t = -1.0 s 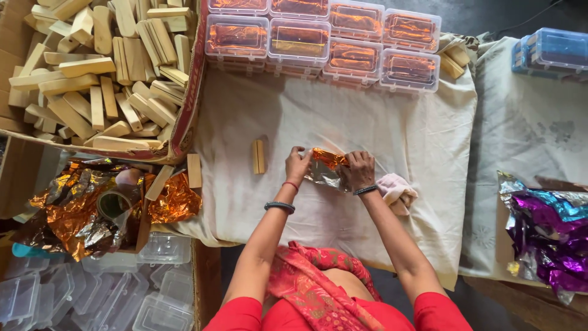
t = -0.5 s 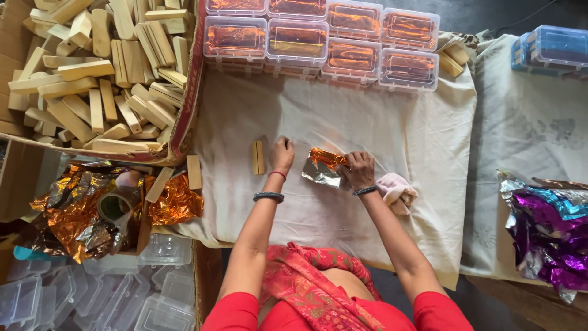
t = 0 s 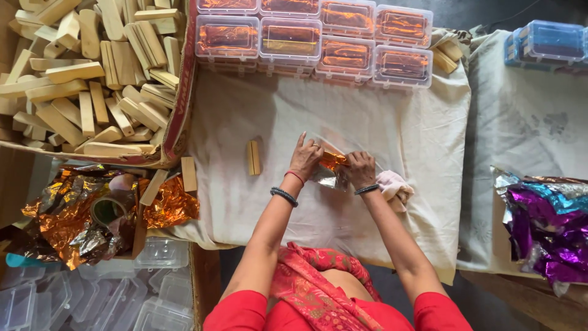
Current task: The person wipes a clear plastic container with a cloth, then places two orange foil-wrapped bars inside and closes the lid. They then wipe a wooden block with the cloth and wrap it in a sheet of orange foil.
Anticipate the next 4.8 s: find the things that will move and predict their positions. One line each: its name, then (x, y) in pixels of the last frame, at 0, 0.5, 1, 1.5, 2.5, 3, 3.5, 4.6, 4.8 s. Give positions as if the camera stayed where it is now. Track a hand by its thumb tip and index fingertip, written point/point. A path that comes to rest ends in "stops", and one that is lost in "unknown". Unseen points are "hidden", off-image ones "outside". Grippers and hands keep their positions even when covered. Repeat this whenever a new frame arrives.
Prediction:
orange foil sheet around a wooden block: (331, 165) (329, 165) (322, 163) (322, 163) (322, 164) (324, 164) (322, 166) (319, 172) (320, 174)
left hand: (315, 154)/(319, 149) (318, 162)/(321, 149) (321, 178)/(324, 167) (313, 154)/(318, 161) (317, 169)/(317, 164) (307, 162)/(311, 162) (327, 203)/(329, 188) (321, 206)/(328, 188) (320, 203)/(326, 190)
right hand: (339, 167)/(345, 157) (336, 165)/(337, 152) (334, 164)/(336, 158) (333, 170)/(336, 160) (330, 169)/(336, 155) (335, 166)/(339, 156) (335, 169)/(339, 160) (332, 185)/(329, 175) (332, 186)/(329, 176)

